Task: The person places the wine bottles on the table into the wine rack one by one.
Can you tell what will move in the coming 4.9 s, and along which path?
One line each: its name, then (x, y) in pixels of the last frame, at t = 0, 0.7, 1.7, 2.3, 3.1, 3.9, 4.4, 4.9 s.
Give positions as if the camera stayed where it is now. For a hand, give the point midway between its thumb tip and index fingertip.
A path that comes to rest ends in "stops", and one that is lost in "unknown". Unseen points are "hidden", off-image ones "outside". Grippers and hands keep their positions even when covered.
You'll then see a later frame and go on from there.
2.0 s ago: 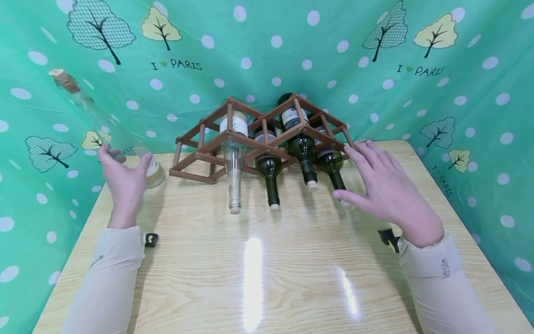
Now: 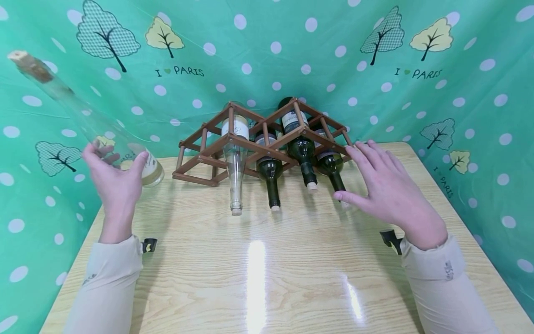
clear glass wine bottle with white label and cork: (104, 135) (102, 133) (106, 133) (118, 139) (143, 146) (167, 150) (185, 153) (202, 159)
left hand: (114, 144) (116, 143) (123, 145) (137, 149) (160, 156) (187, 161) (204, 164) (219, 168)

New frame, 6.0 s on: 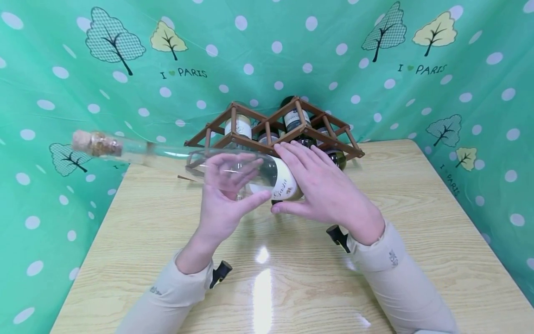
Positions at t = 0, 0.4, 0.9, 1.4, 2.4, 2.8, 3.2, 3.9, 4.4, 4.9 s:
clear glass wine bottle with white label and cork: (229, 169) (233, 171) (233, 170) (237, 163) (249, 153) (255, 152) (258, 155) (257, 162) (256, 167) (254, 173)
left hand: (251, 175) (255, 178) (254, 175) (250, 171) (235, 170) (232, 176) (224, 173) (226, 172) (231, 172) (236, 177)
right hand: (270, 179) (271, 180) (274, 178) (279, 170) (294, 159) (299, 156) (300, 157) (299, 160) (296, 164) (292, 167)

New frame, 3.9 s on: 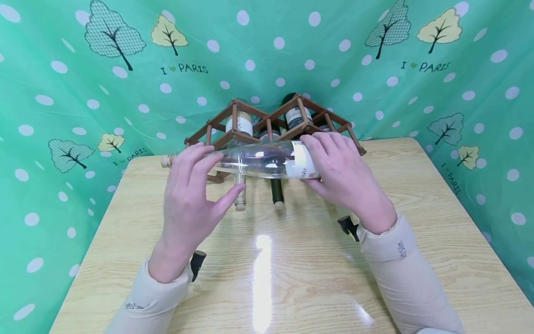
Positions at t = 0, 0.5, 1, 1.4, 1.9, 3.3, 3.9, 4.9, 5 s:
clear glass wine bottle with white label and cork: (259, 160) (258, 165) (256, 171) (255, 174) (253, 176) (236, 178) (217, 181) (190, 192) (187, 194)
left hand: (228, 169) (233, 170) (238, 175) (240, 179) (243, 181) (221, 187) (200, 191) (173, 205) (169, 207)
right hand: (301, 158) (298, 162) (295, 165) (293, 167) (291, 170) (295, 165) (300, 165) (312, 166) (312, 165)

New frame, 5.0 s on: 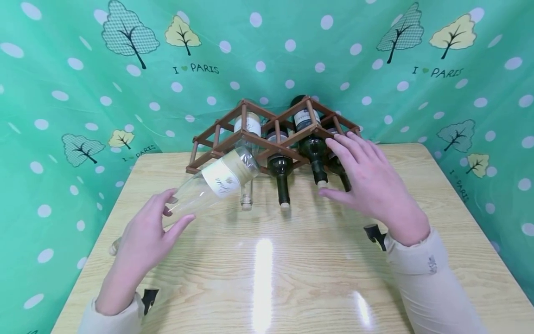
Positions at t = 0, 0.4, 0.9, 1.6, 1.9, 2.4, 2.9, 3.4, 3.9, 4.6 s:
clear glass wine bottle with white label and cork: (196, 192) (186, 195) (182, 202) (183, 205) (186, 205) (188, 205) (190, 204) (192, 204) (195, 207) (198, 209)
left hand: (179, 204) (170, 210) (166, 215) (167, 218) (169, 218) (172, 217) (174, 216) (175, 217) (181, 220) (185, 222)
right hand: (322, 168) (326, 168) (336, 168) stops

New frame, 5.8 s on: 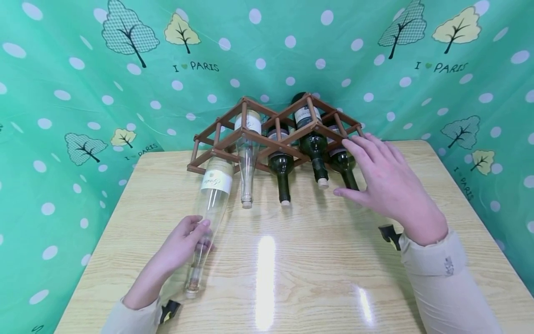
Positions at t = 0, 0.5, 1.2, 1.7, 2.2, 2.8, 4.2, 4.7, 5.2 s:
clear glass wine bottle with white label and cork: (210, 210) (215, 199) (217, 189) (218, 184) (219, 179) (219, 174) (219, 168) stops
left hand: (199, 220) (206, 212) (209, 200) (211, 194) (212, 190) (212, 185) (213, 179) (213, 178) (210, 184)

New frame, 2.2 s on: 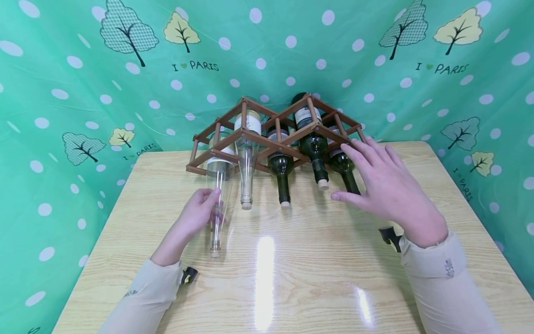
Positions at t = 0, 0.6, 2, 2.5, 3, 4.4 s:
clear glass wine bottle with white label and cork: (219, 179) (218, 174) (218, 169) (218, 167) (218, 167) (221, 162)
left hand: (212, 190) (211, 186) (212, 180) (213, 179) (209, 184) (211, 179)

